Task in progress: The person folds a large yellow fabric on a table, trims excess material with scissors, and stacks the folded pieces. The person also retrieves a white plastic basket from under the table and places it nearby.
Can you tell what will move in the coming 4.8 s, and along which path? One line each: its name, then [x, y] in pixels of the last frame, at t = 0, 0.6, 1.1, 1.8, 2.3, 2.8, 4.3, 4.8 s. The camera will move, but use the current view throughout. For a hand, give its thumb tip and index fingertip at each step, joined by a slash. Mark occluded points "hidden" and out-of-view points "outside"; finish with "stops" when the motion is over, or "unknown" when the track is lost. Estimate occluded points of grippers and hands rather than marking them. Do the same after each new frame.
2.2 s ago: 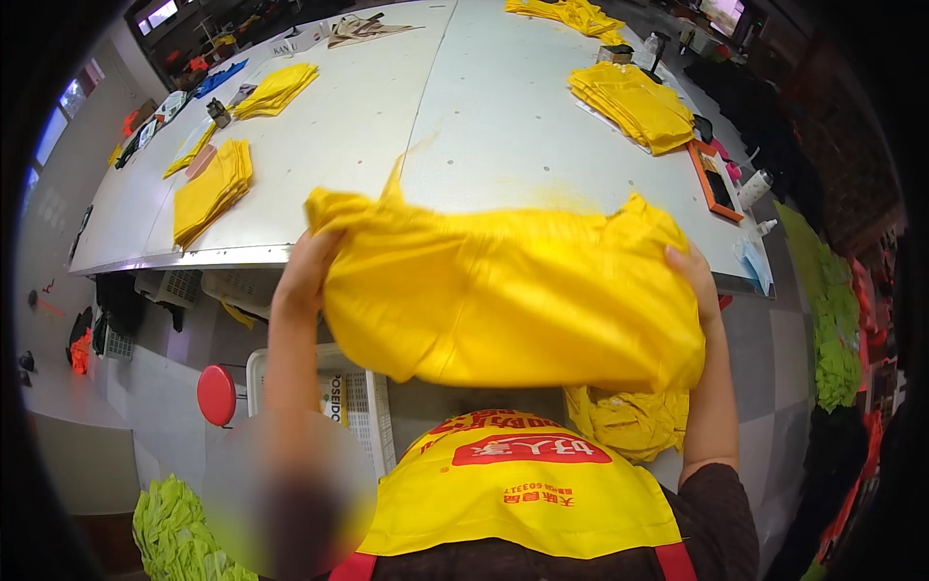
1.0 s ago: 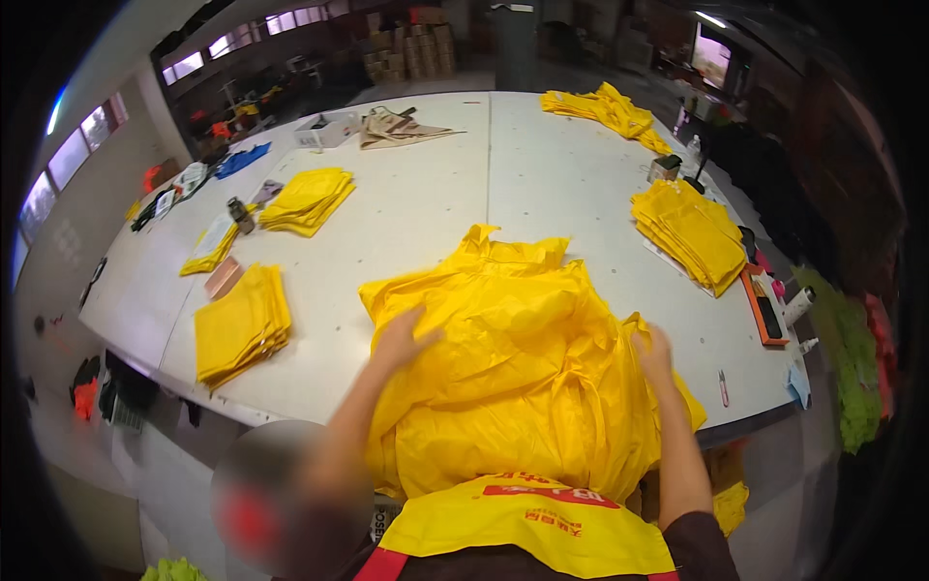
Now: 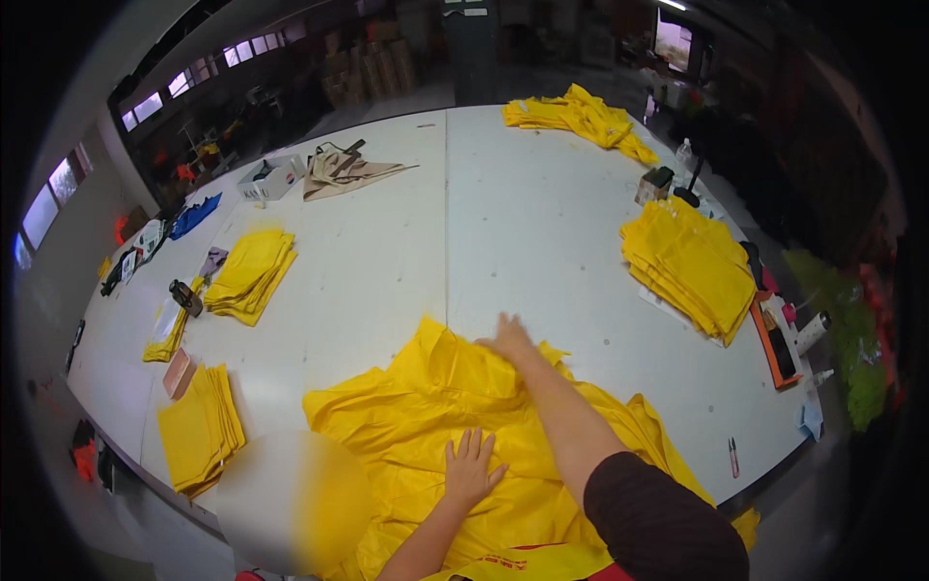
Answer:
large yellow rain jacket: [486, 450] [523, 456] [558, 480] [561, 506] [536, 500] [508, 518] [504, 497] [490, 507]
small pink thread snips: [733, 458] [733, 458] [733, 458] [733, 458] [733, 458] [733, 458] hidden [721, 434]
left hand: [503, 465]/[488, 437] [478, 438]/[472, 417] [378, 481]/[353, 467] [465, 563]/[443, 557] [392, 522]/[374, 532] [422, 528]/[419, 517] [379, 478]/[384, 494] [411, 496]/[412, 485]
right hand: [476, 342]/[497, 316] [486, 446]/[477, 436] [478, 491]/[468, 482] [484, 525]/[472, 517] [531, 533]/[516, 514] [617, 476]/[620, 472] [723, 427]/[741, 417] [724, 423]/[717, 423]

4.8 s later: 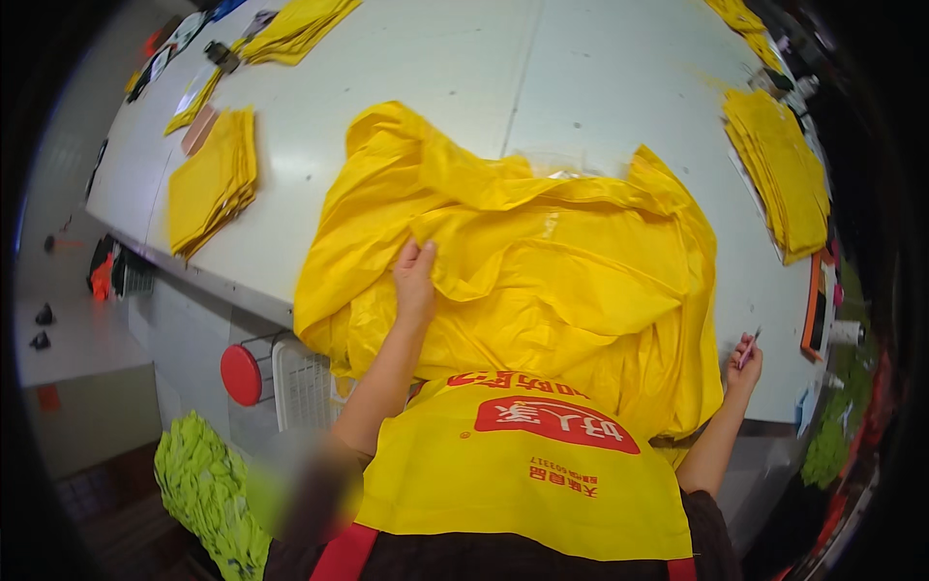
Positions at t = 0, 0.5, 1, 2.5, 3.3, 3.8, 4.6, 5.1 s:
large yellow rain jacket: [515, 283] [500, 273] [499, 274] [500, 278] [533, 276] [556, 275] stops
small pink thread snips: [749, 349] [589, 254] [498, 234] [499, 249] [693, 245] [689, 247] [656, 217] [641, 219]
left hand: [431, 242]/[436, 229] [465, 263]/[471, 245] [483, 271]/[486, 255] [480, 262]/[484, 250] [412, 189]/[408, 176] [624, 192]/[616, 172] [592, 225]/[596, 217] [592, 236]/[594, 225]
right hand: [752, 343]/[747, 338] [573, 266]/[571, 258] [495, 255]/[486, 249] [511, 260]/[532, 272] [666, 239]/[673, 249] [661, 249]/[668, 253] [619, 220]/[614, 221] [613, 223]/[615, 226]

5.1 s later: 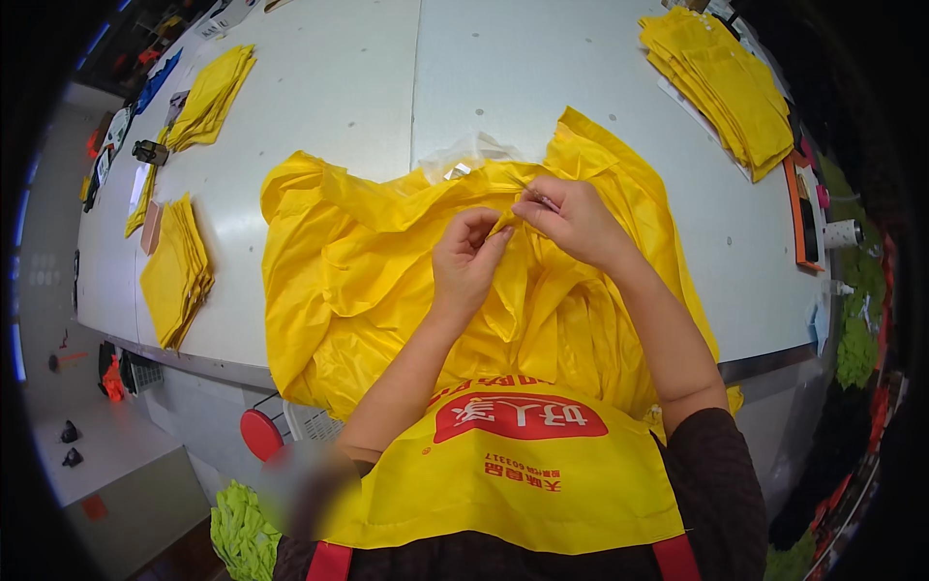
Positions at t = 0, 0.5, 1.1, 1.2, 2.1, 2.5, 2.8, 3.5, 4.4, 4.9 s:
large yellow rain jacket: [491, 276] [494, 281] [498, 283] [498, 285] [475, 272] [458, 245] [463, 241] [460, 233] [467, 236] [458, 237]
small pink thread snips: [541, 200] [548, 230] [554, 263] [552, 264] [591, 163] [575, 130] [558, 88] [644, 121] [683, 189] [683, 189]
left hand: [504, 232]/[502, 220] [509, 261]/[520, 257] [514, 272]/[527, 270] [514, 273]/[526, 271] [339, 221]/[349, 187] [305, 125]/[306, 136] [324, 126]/[319, 135] [316, 145]/[308, 141] [355, 177]/[350, 178] [506, 226]/[493, 183]
right hand: [521, 211]/[528, 211] [576, 238]/[571, 245] [558, 275]/[572, 279] [557, 276]/[570, 279] [593, 181]/[600, 167] [575, 148]/[578, 133] [568, 124]/[562, 108] [637, 131]/[644, 129] [521, 223]/[527, 183] [499, 183]/[486, 145]

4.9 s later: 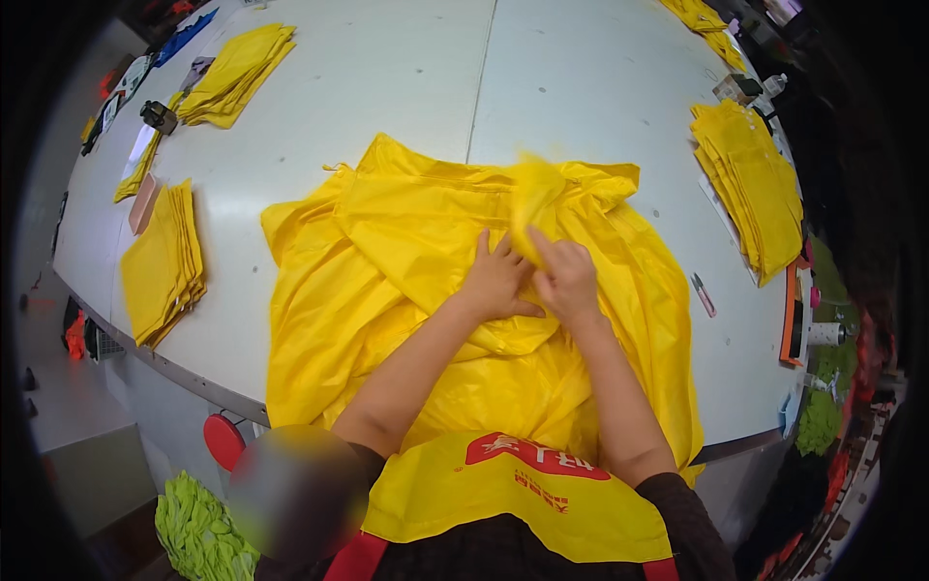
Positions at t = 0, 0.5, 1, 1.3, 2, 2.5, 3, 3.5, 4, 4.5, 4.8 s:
left hand: [541, 308]/[535, 261] [388, 245]/[374, 232] [481, 276]/[490, 247] [494, 302]/[494, 269] [471, 264]/[472, 255] [492, 289]/[487, 282] [499, 275]/[486, 267] [498, 263]/[494, 250] [501, 238]/[500, 226] [502, 222]/[504, 205] [499, 216]/[506, 200]
right hand: [547, 268]/[546, 228] [513, 260]/[514, 229] [512, 273]/[515, 247] [507, 293]/[510, 253] [524, 279]/[532, 254] [514, 295]/[512, 270] [514, 276]/[517, 267] [512, 263]/[515, 256] [514, 240]/[519, 235] [515, 222]/[521, 218] [520, 198]/[526, 196]

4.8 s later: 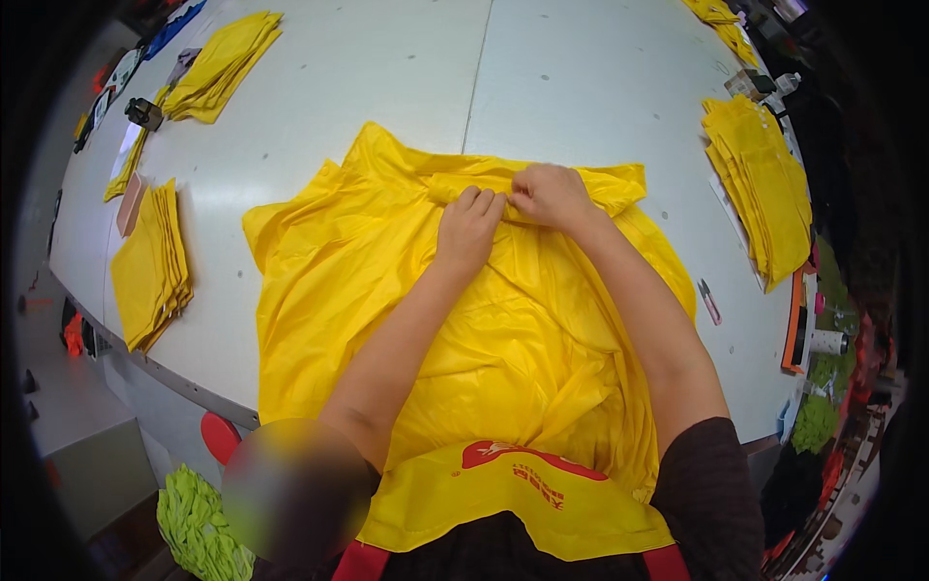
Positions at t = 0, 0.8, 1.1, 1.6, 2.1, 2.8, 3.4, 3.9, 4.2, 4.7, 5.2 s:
left hand: [495, 216]/[502, 199] [510, 196]/[508, 178] [504, 183]/[492, 181] [540, 197]/[542, 180] [566, 205]/[552, 195] [580, 194]/[571, 184] [561, 182]/[550, 182] [447, 165]/[440, 165] [426, 171]/[418, 176] [430, 171]/[423, 172] [427, 163]/[418, 162]
right hand: [519, 196]/[525, 193] [482, 157]/[482, 150] [561, 175]/[560, 171] [565, 181]/[563, 181] [562, 162]/[567, 166] [594, 190]/[594, 186] [600, 192]/[594, 187] [602, 188]/[598, 185] [600, 191]/[596, 187] [604, 205]/[600, 201] [606, 208]/[603, 202]

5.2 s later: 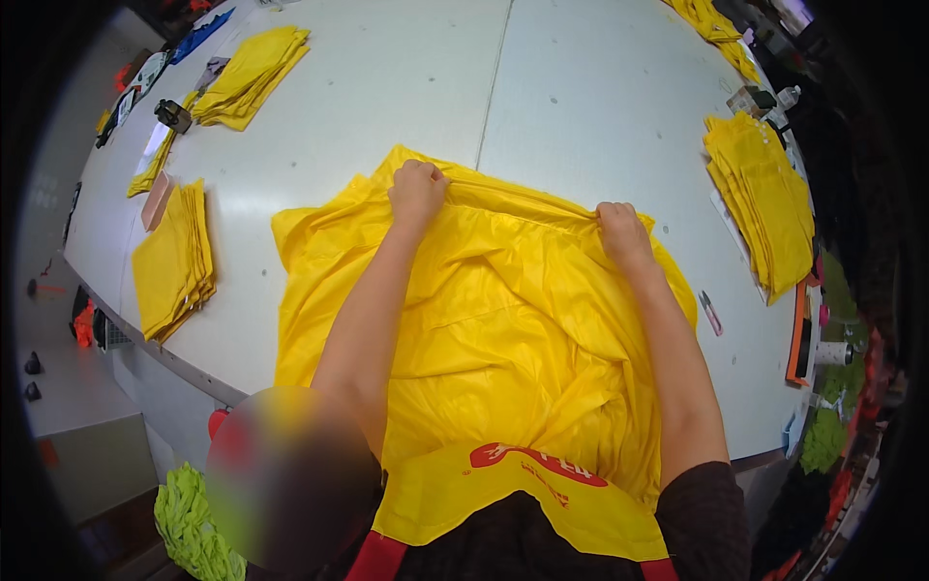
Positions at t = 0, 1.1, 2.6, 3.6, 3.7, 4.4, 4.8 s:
large yellow rain jacket: [489, 312] [454, 326] [508, 324] [531, 358] [530, 358] [501, 340] [498, 388]
small pink thread snips: [710, 312] [743, 332] [686, 286] [723, 328] [722, 328] [696, 409] [673, 457]
left hand: [443, 179]/[434, 178] [369, 242]/[371, 237] [545, 184]/[541, 158] [541, 263]/[533, 263] [539, 265]/[533, 263] [340, 392]/[316, 364] [361, 474]/[362, 438]
right hand: [608, 222]/[605, 216] [741, 339]/[731, 328] [680, 287]/[682, 277] [708, 313]/[703, 303] [708, 315]/[703, 304] [635, 422]/[650, 420] [637, 476]/[645, 437]

